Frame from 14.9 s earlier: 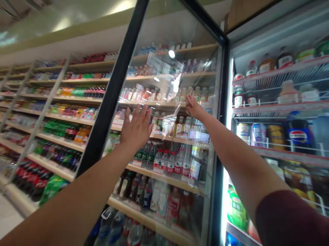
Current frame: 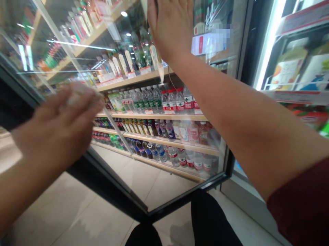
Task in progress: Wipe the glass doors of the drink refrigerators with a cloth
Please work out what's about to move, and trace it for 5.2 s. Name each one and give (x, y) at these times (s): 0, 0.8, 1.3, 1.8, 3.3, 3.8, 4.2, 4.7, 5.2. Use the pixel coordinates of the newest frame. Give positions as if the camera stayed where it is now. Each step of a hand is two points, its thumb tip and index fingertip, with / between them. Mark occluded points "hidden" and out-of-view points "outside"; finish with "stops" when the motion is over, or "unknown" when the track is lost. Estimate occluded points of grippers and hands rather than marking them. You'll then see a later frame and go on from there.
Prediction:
crumpled off-white cloth: (82, 94) (89, 84) (93, 78) (110, 66) (110, 47) (121, 43) (149, 11) (142, 30) (180, 32)
right hand: (154, 2)/outside (158, 5)/outside (158, 9)/outside (159, 10)/outside (163, 17)/outside (137, 66)/(112, 35) (154, 39)/(140, 4) (163, 46)/(146, 25) (185, 68)/(176, 42)

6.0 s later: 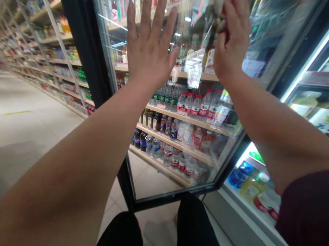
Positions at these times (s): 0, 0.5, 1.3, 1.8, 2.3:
crumpled off-white cloth: (220, 17) (202, 10) (233, 30) (216, 88) (226, 82)
right hand: (223, 39)/(221, 5) (205, 33)/outside (228, 60)/(226, 34) (225, 96)/(219, 84) (223, 98)/(219, 83)

